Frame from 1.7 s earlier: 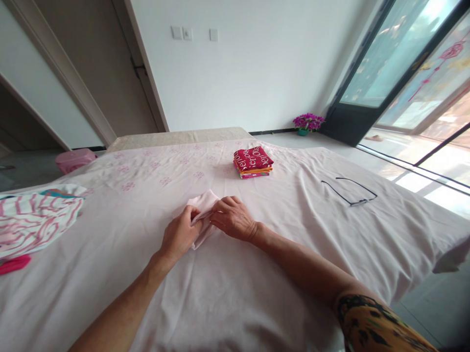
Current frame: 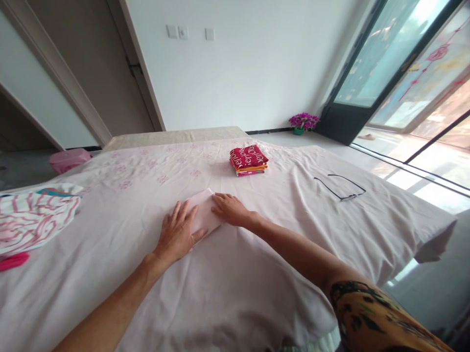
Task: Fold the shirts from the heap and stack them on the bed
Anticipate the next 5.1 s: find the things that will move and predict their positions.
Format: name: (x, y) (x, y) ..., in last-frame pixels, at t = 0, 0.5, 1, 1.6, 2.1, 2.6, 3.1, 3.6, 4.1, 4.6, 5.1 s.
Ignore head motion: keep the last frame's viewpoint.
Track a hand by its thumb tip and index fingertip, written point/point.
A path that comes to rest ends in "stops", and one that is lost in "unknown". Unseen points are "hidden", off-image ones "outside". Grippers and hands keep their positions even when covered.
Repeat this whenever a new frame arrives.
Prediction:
pale pink shirt: (202, 212) (199, 215) (200, 213) (200, 211) (244, 137) (249, 141) (248, 145) (244, 150) stops
left hand: (202, 227)/(196, 207) (202, 227)/(197, 207) (202, 227)/(197, 208) (197, 224)/(191, 205) (180, 214)/(178, 203) (181, 213)/(180, 204) (179, 208)/(180, 202) (180, 210)/(185, 205) (181, 210)/(187, 208) (180, 212)/(188, 208) (175, 211)/(183, 206)
right hand: (212, 209)/(211, 199) (203, 197)/(213, 199) (207, 197)/(212, 202) (206, 201)/(204, 200) (251, 140)/(251, 138) (253, 143)/(253, 141) (257, 144)/(258, 144) unknown

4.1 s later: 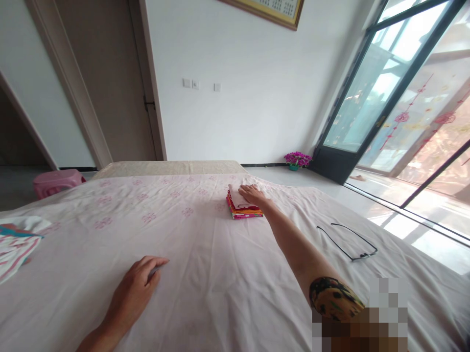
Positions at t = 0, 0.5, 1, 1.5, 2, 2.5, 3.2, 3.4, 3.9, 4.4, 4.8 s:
white shirt with red stripes: (15, 251) (15, 251) (15, 251) (15, 251) (1, 259) outside (155, 245) (156, 245) (155, 248) (154, 252) (178, 246)
left hand: (159, 268)/(168, 262) (157, 271)/(169, 264) (151, 269)/(163, 261) (42, 265)/(38, 245) unknown
right hand: (241, 194)/(238, 190) (238, 196)/(235, 191) (222, 196)/(219, 189) (191, 249)/(189, 237) (191, 253)/(188, 241) (192, 252)/(189, 241) (193, 250)/(189, 240) (194, 250)/(190, 239) (193, 250)/(188, 241) (178, 264)/(170, 252) (210, 232)/(205, 231)

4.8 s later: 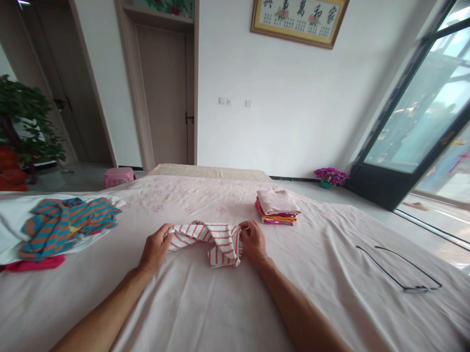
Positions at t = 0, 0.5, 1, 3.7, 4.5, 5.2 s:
white shirt with red stripes: (213, 239) (207, 237) (215, 235) (204, 244) stops
left hand: (171, 231)/(175, 230) (171, 233)/(178, 229) (178, 240)/(181, 246) (155, 255)/(159, 251) (186, 206)/(184, 206) (186, 212)/(187, 205)
right hand: (245, 229)/(240, 227) (217, 258)/(219, 233) (248, 224)/(245, 223) (267, 249)/(256, 250) (235, 231)/(233, 223) (233, 232)/(231, 222)

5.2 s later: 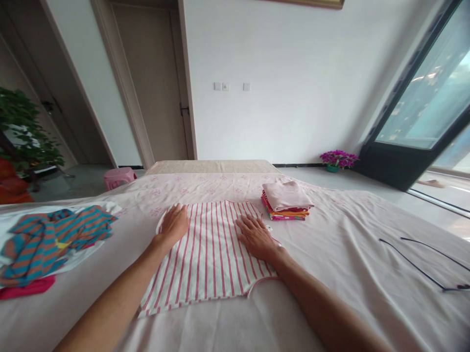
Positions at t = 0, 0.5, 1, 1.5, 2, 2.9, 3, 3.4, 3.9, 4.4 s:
white shirt with red stripes: (209, 251) (209, 251) (209, 251) (209, 251) (209, 251) (209, 244) (210, 238) (211, 229) (208, 231) (209, 246)
left hand: (186, 216)/(187, 207) (168, 225)/(164, 217) (209, 215)/(207, 207) (177, 223)/(174, 212) (175, 266)/(182, 245) (140, 273)/(144, 270) (145, 251)/(147, 253) (161, 231)/(159, 227) (147, 257)/(158, 255) (193, 256)/(203, 246)
right hand: (239, 235)/(236, 223) (243, 232)/(246, 218) (240, 238)/(236, 224) (240, 236)/(239, 221) (250, 241)/(246, 226) (279, 251)/(273, 252) (273, 232)/(269, 233) (262, 222)/(261, 219) (268, 242)/(261, 243) (223, 263)/(216, 242)

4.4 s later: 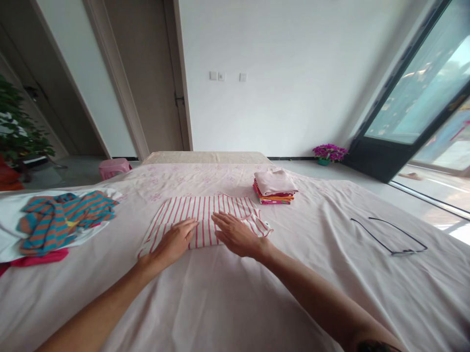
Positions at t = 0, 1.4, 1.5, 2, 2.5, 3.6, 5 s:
left hand: (191, 230)/(199, 223) (173, 201)/(176, 193) (174, 201)/(176, 197) (168, 216)/(172, 214) (166, 227)/(164, 227) (168, 228)/(168, 228) (168, 218)/(174, 218)
right hand: (217, 234)/(211, 219) (237, 196)/(236, 195) (239, 197)/(236, 196) (247, 205)/(241, 205) (253, 212)/(256, 209) (257, 218)/(254, 212) (249, 208)/(241, 208)

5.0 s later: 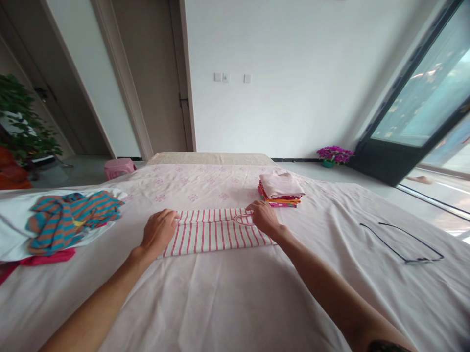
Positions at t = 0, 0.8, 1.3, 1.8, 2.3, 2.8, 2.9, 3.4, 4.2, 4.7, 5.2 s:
white shirt with red stripes: (214, 231) (215, 230) (210, 230) (213, 230) (224, 229) (236, 230) (235, 230) (237, 228) (212, 229) (202, 230) (199, 230)
left hand: (173, 219)/(180, 220) (185, 227)/(183, 214) (173, 220)/(163, 219) (179, 224)/(172, 223) (208, 214)/(205, 213) (226, 212)/(224, 212) (222, 210)/(222, 208) (235, 228)/(234, 216) (189, 218)/(184, 207) (193, 228)/(188, 228) (193, 234)/(197, 230)
right hand: (255, 211)/(247, 211) (247, 218)/(251, 208) (249, 218)/(252, 208) (250, 218)/(251, 208) (251, 219)/(251, 209) (251, 218)/(251, 209) (251, 219)/(251, 210) (251, 219)/(251, 209) (268, 207)/(260, 210) (261, 212)/(257, 216) (261, 216)/(255, 214)

